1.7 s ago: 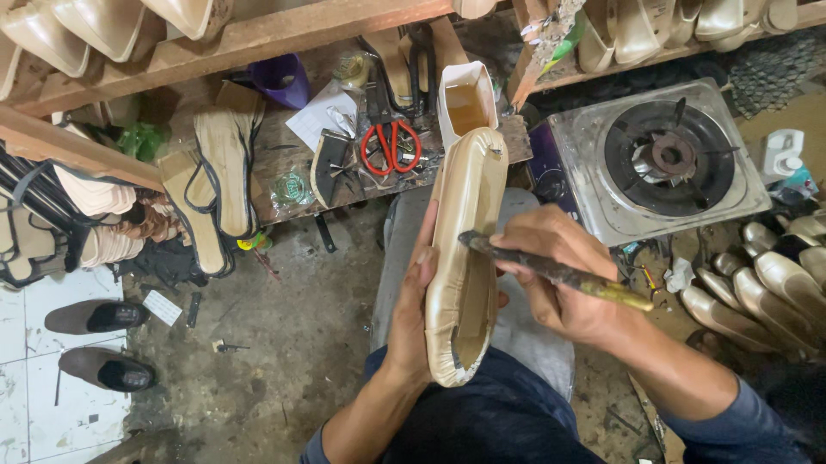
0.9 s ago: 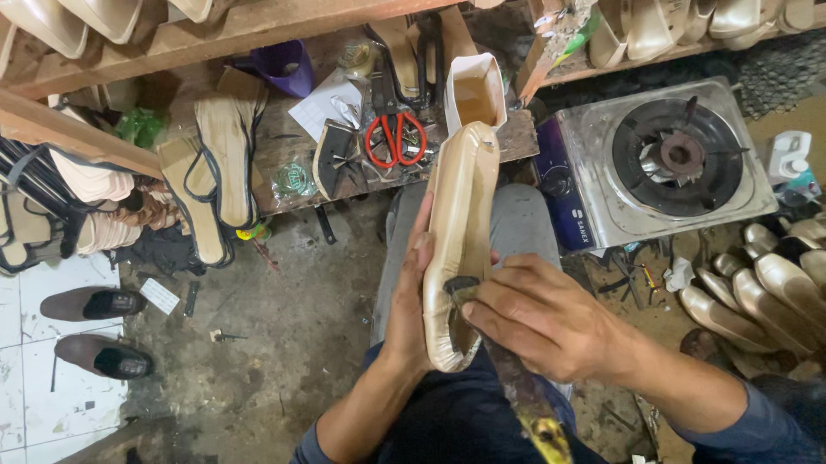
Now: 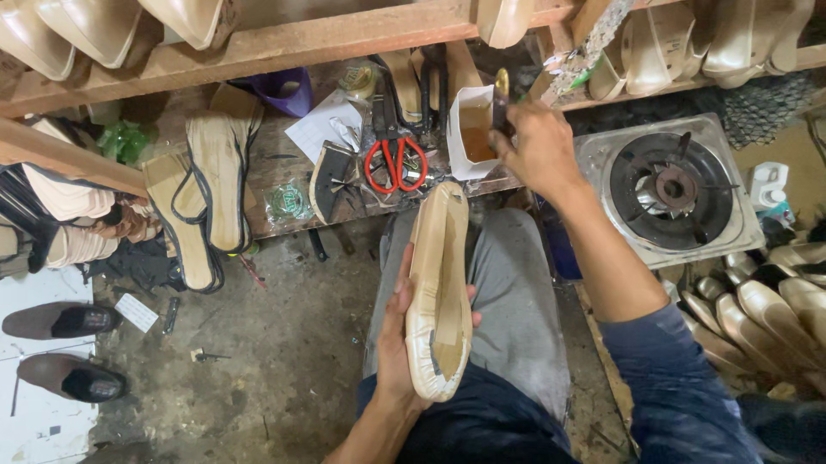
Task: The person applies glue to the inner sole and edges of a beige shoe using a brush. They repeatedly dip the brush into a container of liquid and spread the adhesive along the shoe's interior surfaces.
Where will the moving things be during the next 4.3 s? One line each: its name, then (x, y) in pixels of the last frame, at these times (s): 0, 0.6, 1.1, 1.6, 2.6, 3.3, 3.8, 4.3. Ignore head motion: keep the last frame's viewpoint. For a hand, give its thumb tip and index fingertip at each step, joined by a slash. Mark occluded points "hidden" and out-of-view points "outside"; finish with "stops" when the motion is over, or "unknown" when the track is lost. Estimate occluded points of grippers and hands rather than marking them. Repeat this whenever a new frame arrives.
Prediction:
beige shoe: (439, 291) (453, 276) (471, 283) (476, 288) (478, 289) (483, 286) (484, 285) (478, 280)
dark glue brush with yellow end: (499, 108) (592, 196) (570, 293) (587, 273) (575, 364) (561, 431) (552, 424) (542, 417)
left hand: (397, 287)/(414, 245) (409, 269)/(432, 226) (431, 282)/(441, 228) (442, 287)/(445, 228) (448, 277)/(462, 222) (450, 264)/(478, 225) (449, 257)/(483, 223) (452, 253)/(481, 215)
right hand: (494, 142)/(510, 134) (529, 227)/(527, 208) (513, 292)/(517, 273) (526, 286)/(529, 267) (509, 349)/(511, 323) (515, 384)/(501, 348) (515, 378)/(502, 354) (510, 373)/(498, 353)

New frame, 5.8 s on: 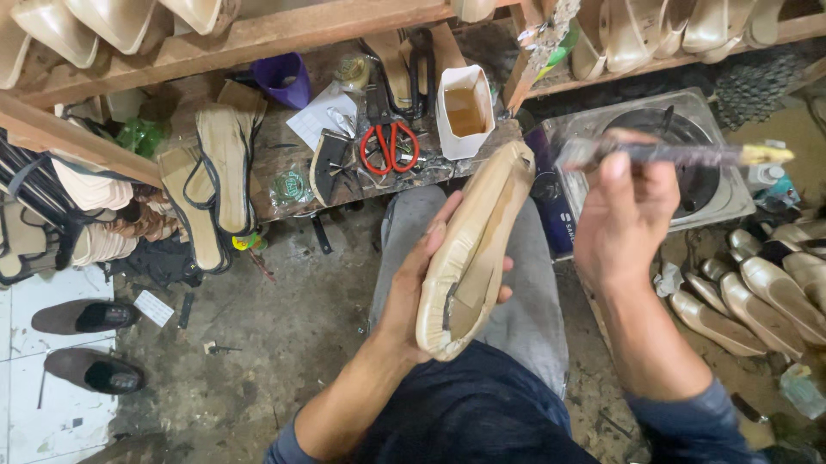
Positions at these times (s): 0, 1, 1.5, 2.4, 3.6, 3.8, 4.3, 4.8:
beige shoe: (474, 250) (432, 238) (435, 231) (456, 228) (466, 235) (468, 236) (459, 234) (453, 242)
dark glue brush with yellow end: (674, 155) (484, 98) (506, 85) (593, 221) (603, 319) (596, 299) (617, 272) (472, 104)
left hand: (433, 228)/(464, 191) (453, 289)/(382, 224) (463, 276)/(398, 227) (489, 285)/(434, 244) (493, 292)/(441, 246) (496, 289)/(442, 246) (485, 289)/(431, 237) (477, 286)/(422, 233)
right hand: (617, 157)/(618, 140) (475, 120)/(491, 111) (497, 118)/(516, 109) (514, 243)/(513, 221) (514, 290)/(517, 266) (517, 280)/(517, 259) (515, 257)/(512, 233) (473, 124)/(483, 117)

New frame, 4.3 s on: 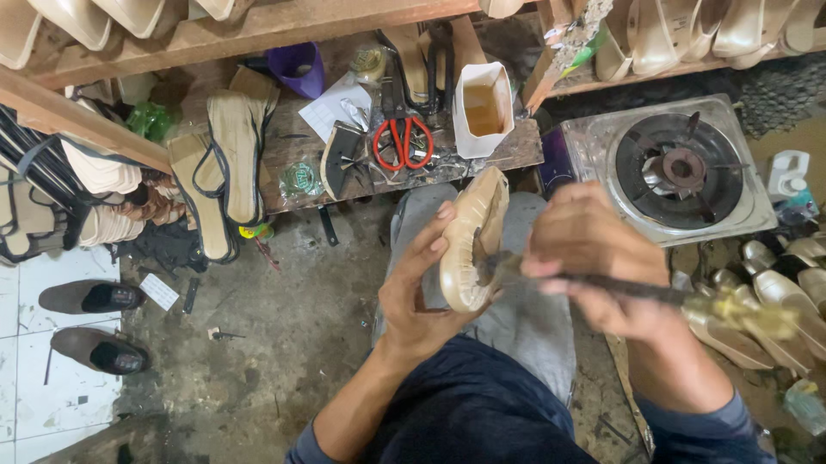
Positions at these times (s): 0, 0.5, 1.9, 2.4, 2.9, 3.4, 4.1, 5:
beige shoe: (472, 238) (464, 245) (473, 229) (480, 234) (484, 239) (482, 241) (489, 248) (483, 261)
dark glue brush with yellow end: (639, 291) (488, 100) (606, 229) (617, 249) (620, 260) (621, 307) (615, 326) (604, 333)
left hand: (495, 295)/(444, 241) (486, 290)/(434, 235) (499, 283)/(446, 236) (507, 288)/(454, 236) (507, 291)/(457, 239) (508, 295)/(455, 238) (507, 303)/(458, 235) (503, 313)/(459, 225)
right hand: (532, 268)/(530, 244) (488, 121)/(499, 115) (523, 259)/(522, 231) (528, 260)/(530, 238) (529, 258)/(532, 236) (530, 287)/(529, 263) (521, 295)/(518, 271) (535, 312)/(520, 267)

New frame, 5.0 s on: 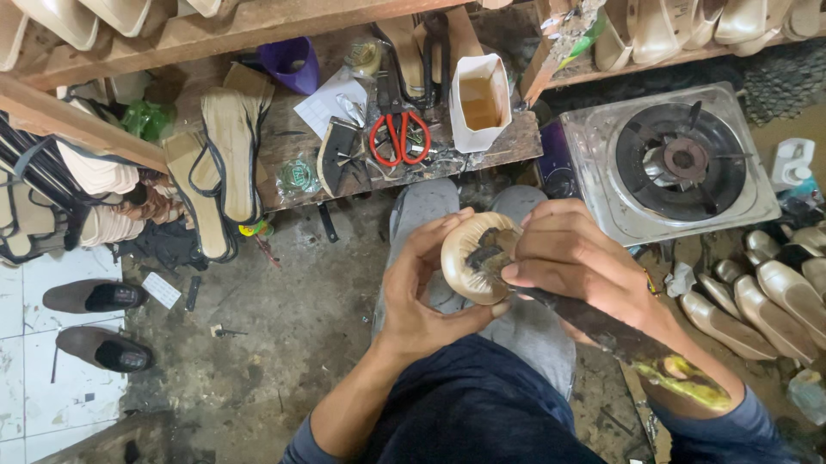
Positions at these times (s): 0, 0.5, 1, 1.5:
beige shoe: (481, 256) (486, 261) (493, 267) (498, 280)
right hand: (532, 309)/(517, 264) (527, 291)/(519, 257) (525, 277)/(525, 258) (516, 299)/(516, 266)

